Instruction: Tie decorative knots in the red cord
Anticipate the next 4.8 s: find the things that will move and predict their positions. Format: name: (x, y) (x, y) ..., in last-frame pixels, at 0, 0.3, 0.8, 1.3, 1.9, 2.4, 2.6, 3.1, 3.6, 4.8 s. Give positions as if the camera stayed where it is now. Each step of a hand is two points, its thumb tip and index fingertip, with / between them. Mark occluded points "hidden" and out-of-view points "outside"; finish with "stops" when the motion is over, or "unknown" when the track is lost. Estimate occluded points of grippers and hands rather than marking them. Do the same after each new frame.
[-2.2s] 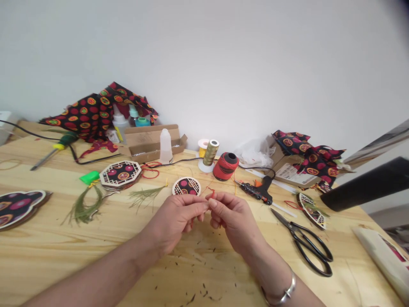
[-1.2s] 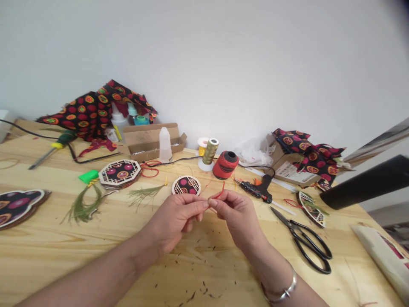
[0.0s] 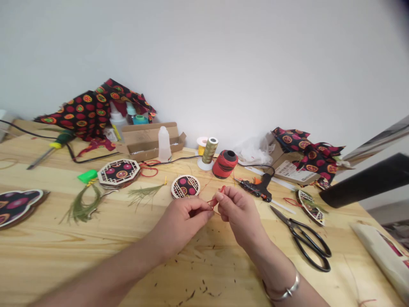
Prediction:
left hand: (214, 211)/(216, 220) (215, 213)/(219, 222) (207, 199)/(206, 192) (214, 207)/(219, 207) (208, 205)/(212, 212) (210, 202)/(210, 209) (211, 203)/(211, 207) (210, 204)/(212, 211) (209, 204)/(212, 197) (210, 206)/(213, 209)
right hand: (216, 193)/(217, 203) (215, 193)/(218, 202) (214, 195)/(219, 206) (210, 200)/(215, 211) (211, 200)/(215, 210) (210, 198)/(215, 208) (210, 198)/(216, 208) (209, 199)/(216, 209) (211, 200)/(215, 209) (207, 201)/(213, 208)

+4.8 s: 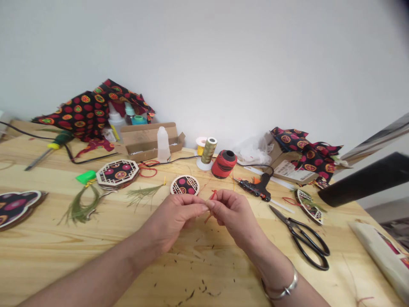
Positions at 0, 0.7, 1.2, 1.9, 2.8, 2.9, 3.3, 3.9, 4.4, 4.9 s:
left hand: (210, 206)/(212, 209) (205, 195)/(204, 201) (204, 196)/(204, 198) (207, 199)/(206, 204) (209, 201)/(209, 210) (208, 202)/(209, 210) (209, 202)/(209, 212) (212, 204)/(212, 212) (212, 208)/(215, 214) (211, 214)/(216, 223)
right hand: (206, 201)/(212, 208) (212, 197)/(212, 206) (202, 218)/(200, 222) (211, 195)/(206, 207) (208, 196)/(208, 205) (206, 199)/(208, 205) (210, 199)/(214, 206) (215, 195)/(218, 201) stops

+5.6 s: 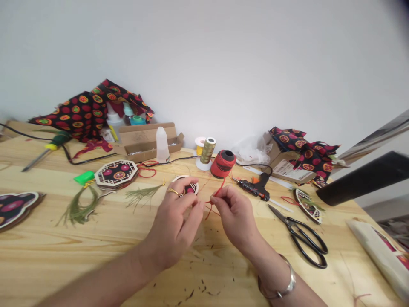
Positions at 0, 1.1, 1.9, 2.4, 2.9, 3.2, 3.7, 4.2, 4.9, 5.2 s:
red cord: (213, 198) (211, 197) (210, 199) (204, 198) (201, 194) (201, 194) (204, 196) (207, 197) (208, 202) (209, 198)
left hand: (199, 206)/(203, 211) (209, 206)/(213, 197) (207, 208)/(210, 213) (204, 199)/(205, 205) (203, 197)/(202, 200) (201, 198)/(197, 199) (205, 201)/(204, 205) (208, 205)/(210, 208) (208, 201)/(208, 209) (208, 204)/(208, 212)
right hand: (214, 198)/(215, 204) (211, 202)/(210, 209) (210, 203)/(210, 211) (211, 199)/(208, 204) (206, 210)/(204, 213) (204, 218)/(200, 223) (210, 192)/(204, 201) (206, 199)/(208, 203) (209, 194)/(211, 205) (206, 199)/(211, 207)

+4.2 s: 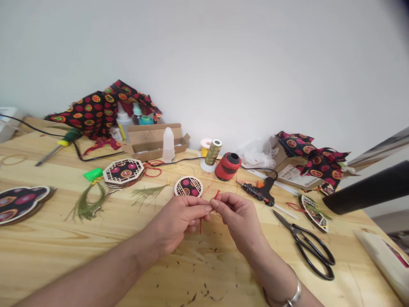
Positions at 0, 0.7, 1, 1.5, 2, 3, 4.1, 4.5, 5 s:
left hand: (213, 207)/(215, 211) (213, 204)/(213, 211) (213, 207)/(213, 214) (212, 201)/(213, 206) (212, 201)/(210, 212) (216, 215)/(220, 222) (206, 204)/(207, 206) (213, 210)/(216, 202) (215, 208)/(218, 211)
right hand: (211, 201)/(213, 206) (215, 197)/(217, 207) (211, 201)/(216, 209) (218, 199)/(221, 209) (221, 198)/(221, 206) (221, 195)/(222, 205) (217, 198)/(220, 207) (214, 203)/(218, 211) (213, 201)/(218, 210)

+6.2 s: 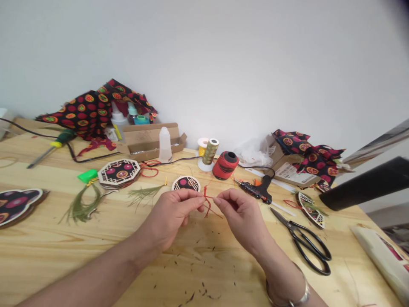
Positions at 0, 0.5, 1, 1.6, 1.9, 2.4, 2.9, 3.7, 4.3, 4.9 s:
red cord: (206, 199) (206, 197) (206, 196) (209, 197) (211, 198) (215, 197) (215, 200) stops
left hand: (206, 198)/(207, 204) (205, 196)/(203, 201) (205, 197)/(204, 199) (210, 204)/(211, 208) (210, 205)/(209, 211) (212, 205)/(212, 212) (209, 200)/(212, 205) (214, 213)/(216, 224) (214, 208)/(217, 201) (211, 207)/(215, 211)
right hand: (217, 198)/(217, 208) (209, 217)/(203, 218) (213, 213)/(206, 214) (208, 202)/(204, 202) (207, 203)/(208, 205) (213, 198)/(216, 206) (218, 196)/(219, 205) (217, 194)/(218, 204) (212, 200)/(216, 208) (210, 199)/(215, 207)

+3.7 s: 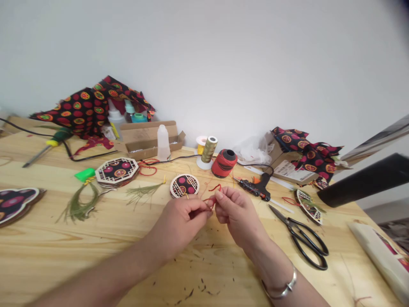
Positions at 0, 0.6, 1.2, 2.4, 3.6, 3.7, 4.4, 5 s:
red cord: (213, 200) (213, 199) (214, 199) (205, 197) (205, 196) (205, 196) (211, 197) (212, 195)
left hand: (213, 210)/(214, 221) (212, 205)/(216, 199) (210, 204)/(214, 208) (206, 197)/(206, 204) (204, 197)/(202, 199) (204, 197)/(202, 199) (210, 204)/(213, 210) (211, 204)/(212, 212)
right hand: (216, 191)/(217, 201) (211, 197)/(215, 206) (209, 196)/(213, 205) (211, 198)/(208, 207) (203, 218)/(201, 223) (202, 219)/(199, 223) (208, 197)/(212, 204) (211, 194)/(215, 204)

